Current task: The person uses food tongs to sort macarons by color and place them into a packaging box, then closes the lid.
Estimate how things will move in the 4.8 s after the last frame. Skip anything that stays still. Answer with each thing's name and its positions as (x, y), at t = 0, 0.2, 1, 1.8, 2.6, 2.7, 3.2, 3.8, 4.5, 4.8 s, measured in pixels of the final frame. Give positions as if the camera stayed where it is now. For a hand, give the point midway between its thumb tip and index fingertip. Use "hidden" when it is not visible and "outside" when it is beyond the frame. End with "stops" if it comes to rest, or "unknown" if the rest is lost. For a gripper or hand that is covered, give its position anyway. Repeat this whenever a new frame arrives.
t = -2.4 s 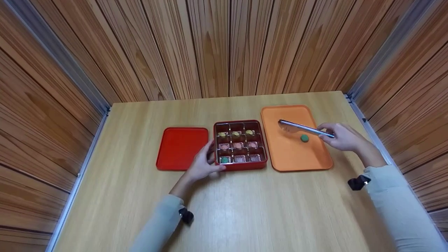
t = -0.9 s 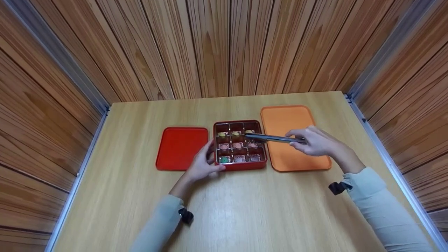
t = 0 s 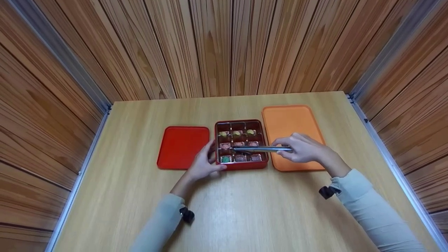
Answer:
metal food tongs: (262, 149) (262, 150) (267, 144) (293, 135) (317, 136) (320, 137) (327, 138) (329, 140) (329, 138) (325, 136)
right hand: (278, 152) (277, 152) (282, 148) (307, 140) (331, 142) (334, 143) (340, 144) (340, 147) (341, 146) (338, 144)

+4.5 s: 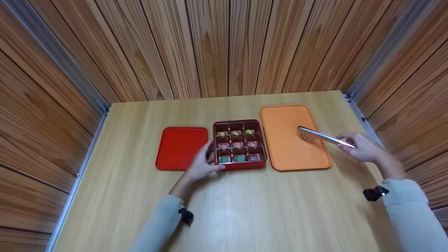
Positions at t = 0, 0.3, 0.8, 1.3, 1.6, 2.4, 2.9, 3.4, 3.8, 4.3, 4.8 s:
metal food tongs: (326, 137) (323, 135) (312, 130) (301, 133) (295, 136) (283, 146) (280, 149) (279, 149) (280, 146) (290, 138) (300, 132)
right hand: (338, 145) (335, 142) (326, 138) (315, 139) (310, 142) (299, 150) (296, 153) (295, 153) (295, 150) (303, 144) (313, 139)

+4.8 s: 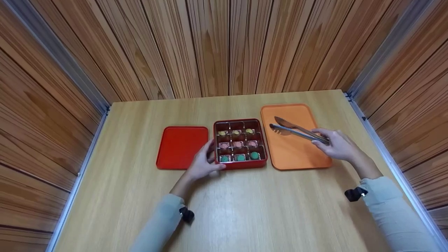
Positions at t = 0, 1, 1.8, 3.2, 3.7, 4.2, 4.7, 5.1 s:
metal food tongs: (300, 132) (324, 126) (337, 127) (336, 131) (336, 131) (332, 126) (337, 134) (337, 134)
left hand: (223, 152) (223, 151) (223, 151) (223, 151) (223, 151) (221, 147) (211, 140) (199, 134)
right hand: (314, 139) (336, 135) (346, 135) (344, 140) (344, 138) (335, 126) (299, 121) (273, 115)

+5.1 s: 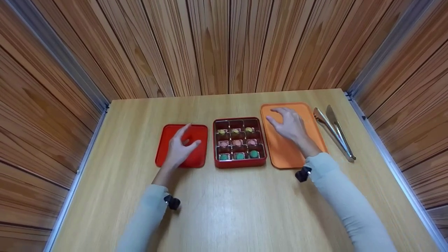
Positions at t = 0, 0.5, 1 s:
left hand: (199, 132) (183, 131) (165, 136)
right hand: (273, 114) (246, 114) (221, 117)

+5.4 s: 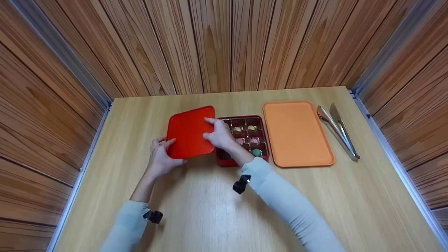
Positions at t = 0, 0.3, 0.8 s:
red square box lid: (191, 132) (199, 131) (211, 129)
left hand: (182, 149) (190, 147) (203, 144)
right hand: (207, 127) (215, 125) (228, 124)

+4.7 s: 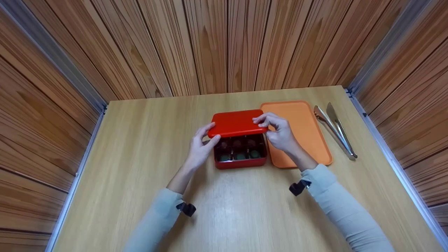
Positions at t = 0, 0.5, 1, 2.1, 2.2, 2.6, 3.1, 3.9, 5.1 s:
red square box lid: (238, 123) (238, 129) (239, 133) (239, 138) stops
left hand: (221, 130) (220, 136) (222, 142) (219, 140) (219, 140) (221, 141) (223, 141) (227, 141) (226, 132)
right hand: (267, 130) (263, 138) (256, 146) (259, 131) (260, 129) (260, 129) (258, 130) (253, 132) (251, 124)

